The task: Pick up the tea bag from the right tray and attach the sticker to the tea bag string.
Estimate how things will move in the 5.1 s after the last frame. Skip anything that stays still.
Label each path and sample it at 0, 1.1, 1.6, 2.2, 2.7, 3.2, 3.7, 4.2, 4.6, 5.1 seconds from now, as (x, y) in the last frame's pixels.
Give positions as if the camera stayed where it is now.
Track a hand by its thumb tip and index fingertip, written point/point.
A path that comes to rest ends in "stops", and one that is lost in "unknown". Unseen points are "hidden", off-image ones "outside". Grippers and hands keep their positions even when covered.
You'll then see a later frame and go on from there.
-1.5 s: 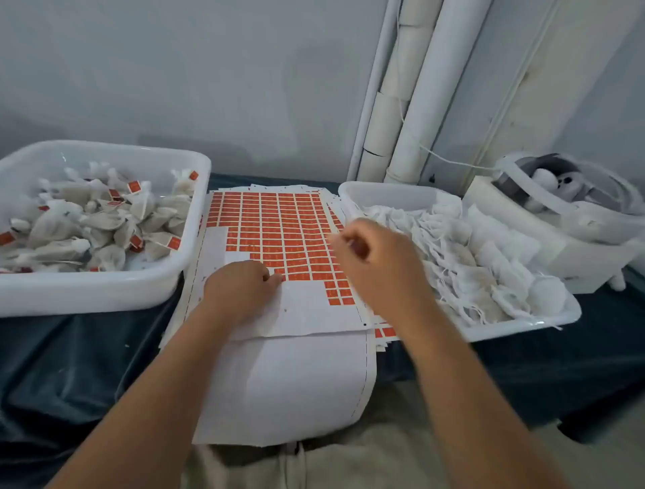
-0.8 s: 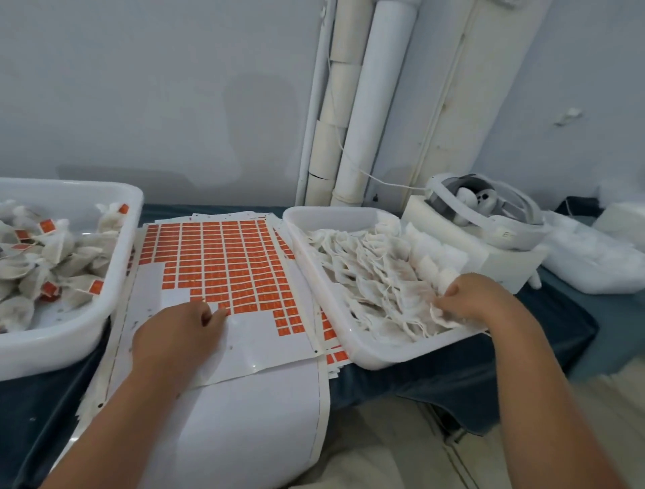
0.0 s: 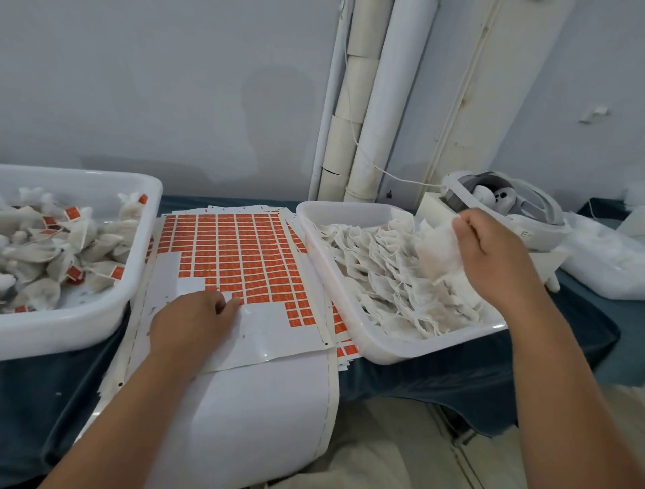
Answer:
white tea bag with string: (438, 252) (193, 332) (192, 332) (203, 353) (198, 331) (201, 386) (188, 381) (170, 396) (169, 401) (172, 418)
left hand: (231, 295)/(216, 326) (248, 305)/(259, 313) (236, 314)/(234, 351) (248, 330)/(270, 336) (233, 313)/(261, 317) (252, 362)/(262, 374) (230, 325)/(257, 353) (225, 329)/(236, 393) (235, 326)/(233, 378) (246, 328)/(229, 376)
right hand: (457, 218)/(458, 241) (279, 281)/(274, 307) (294, 290)/(315, 309) (278, 297)/(263, 318) (249, 335)/(241, 352) (223, 355)/(237, 356) (252, 322)/(240, 327) (242, 360)/(231, 362) (249, 344)/(238, 356) (254, 344)/(246, 373)

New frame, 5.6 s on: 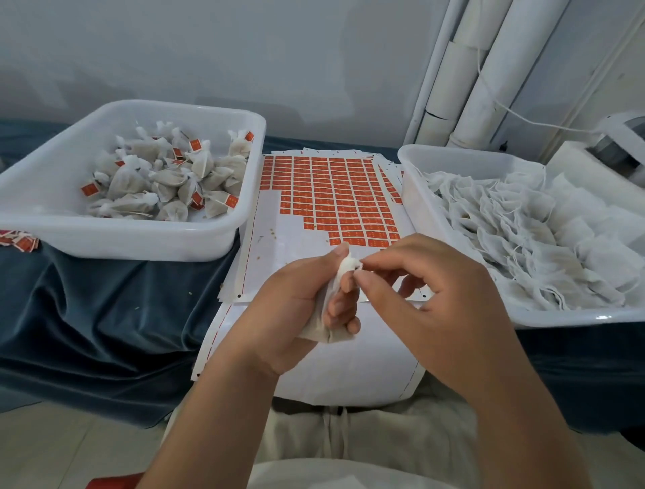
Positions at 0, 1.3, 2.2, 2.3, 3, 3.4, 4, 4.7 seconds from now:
white tea bag with string: (331, 302) (334, 276) (349, 289) (351, 287) (337, 284) (339, 278) (346, 254) (352, 257)
left hand: (349, 247)/(348, 294) (327, 220)/(352, 275) (349, 237)/(360, 300) (351, 236)/(365, 299) (337, 231)/(352, 291) (333, 228)/(359, 283) (331, 224)/(356, 276) (348, 236)/(368, 231)
right hand: (362, 273)/(356, 268) (387, 248)/(367, 267) (378, 260)/(379, 290) (387, 262)/(374, 293) (364, 273)/(373, 251) (373, 260)/(361, 271) (368, 266)/(362, 279) (375, 256)/(360, 267)

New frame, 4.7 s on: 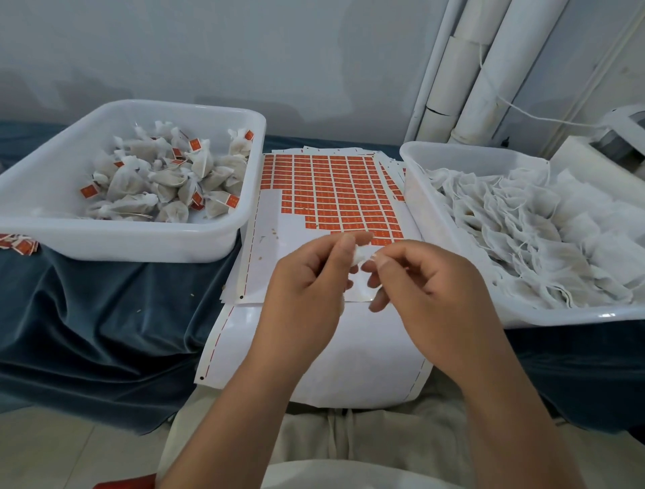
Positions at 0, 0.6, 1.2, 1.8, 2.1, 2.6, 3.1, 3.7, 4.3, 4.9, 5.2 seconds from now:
white tea bag with string: (357, 257) (345, 265) (329, 253) (328, 292) (335, 298) (337, 297) (341, 265) (318, 261) (327, 266) (336, 265) (350, 315)
left hand: (352, 235)/(372, 231) (369, 247)/(375, 263) (348, 239)/(354, 234) (344, 236)/(359, 243) (344, 232)/(367, 237) (355, 238)/(357, 218) (350, 262)/(360, 260) (321, 254)/(336, 258) (336, 260)/(340, 287) (335, 266)/(338, 297) (371, 332)/(371, 336)
right hand: (380, 256)/(365, 267) (378, 269)/(364, 288) (351, 257)/(344, 258) (361, 256)/(344, 264) (375, 250)/(354, 256) (371, 244)/(360, 263) (400, 256)/(415, 284) (420, 285)/(438, 323) (344, 274)/(341, 273) (414, 251)/(400, 275) (401, 236)/(382, 250)

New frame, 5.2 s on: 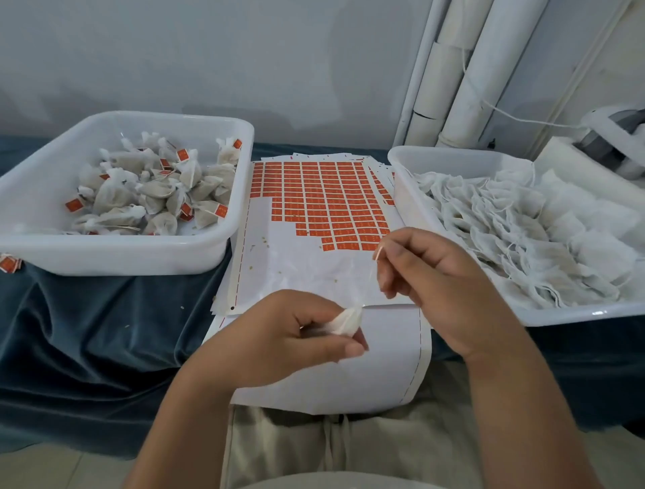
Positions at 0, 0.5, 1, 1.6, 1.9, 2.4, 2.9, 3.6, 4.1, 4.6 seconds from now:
white tea bag with string: (341, 324) (327, 271) (339, 299) (315, 312) (308, 312) (314, 318) (311, 323) (300, 317) (326, 303) (350, 289)
left hand: (362, 341)/(362, 344) (338, 276)/(356, 272) (343, 305)/(341, 331) (333, 269)/(353, 313) (325, 268)/(336, 314) (337, 272)/(343, 317) (339, 274)/(340, 311) (325, 264)/(334, 305) (357, 276)/(327, 323) (349, 263)/(347, 276)
right hand: (389, 243)/(371, 258) (340, 283)/(332, 292) (333, 307)/(340, 306) (344, 271)/(336, 277) (345, 289)/(333, 299) (348, 283)/(341, 293) (347, 284)/(337, 303) (341, 277)/(335, 280) (357, 268)/(359, 285) (362, 286)/(345, 295)

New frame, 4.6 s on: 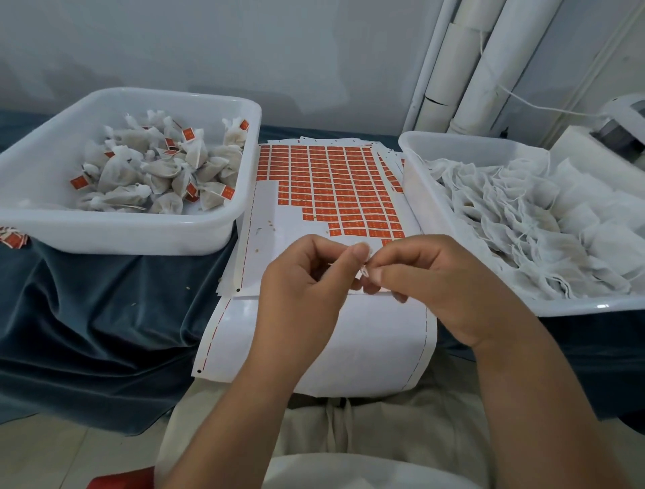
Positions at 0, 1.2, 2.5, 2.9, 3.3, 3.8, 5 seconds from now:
white tea bag with string: (360, 272) (332, 294) hidden hidden hidden hidden hidden
sheet of orange stickers: (319, 214) (319, 214) (328, 244) (337, 246) (335, 249) (336, 240) (339, 246)
left hand: (360, 246)/(357, 259) (343, 242)/(351, 227) (346, 275)/(321, 263) (340, 279)/(319, 281) (341, 283)/(319, 279) (329, 268)/(330, 274) (333, 266)/(330, 263)
right hand: (372, 269)/(355, 278) (361, 276)/(388, 296) (371, 266)/(374, 253) (341, 269)/(342, 260) (350, 279)/(348, 271) (332, 268)/(340, 277) (346, 268)/(356, 257)

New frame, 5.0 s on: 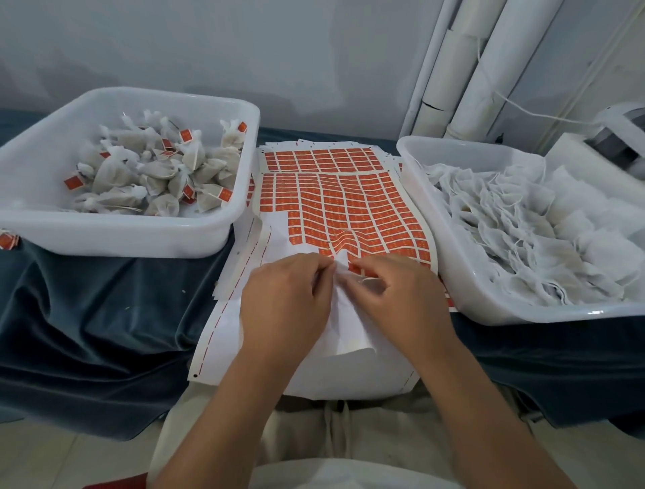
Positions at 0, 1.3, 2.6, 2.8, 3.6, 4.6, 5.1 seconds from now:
white tea bag with string: hidden hidden (380, 329) (363, 323) (341, 323) (334, 334) (324, 346)
sheet of orange stickers: (338, 250) (338, 256) (315, 249) stops
small orange sticker: (355, 267) (353, 269) (345, 262) (351, 273) (344, 266) (357, 273) (362, 288)
left hand: (331, 270)/(328, 267) (336, 280)/(325, 276) (352, 257)/(347, 256) (358, 276)/(361, 267) (358, 263)/(347, 225) (345, 275)/(363, 282) (367, 281)/(375, 299)
right hand: (344, 272)/(354, 261) (356, 263)/(364, 278) (381, 272)/(373, 242) (364, 275)/(360, 239) (359, 264)/(362, 226) (370, 262)/(363, 244) (367, 270)/(367, 252)

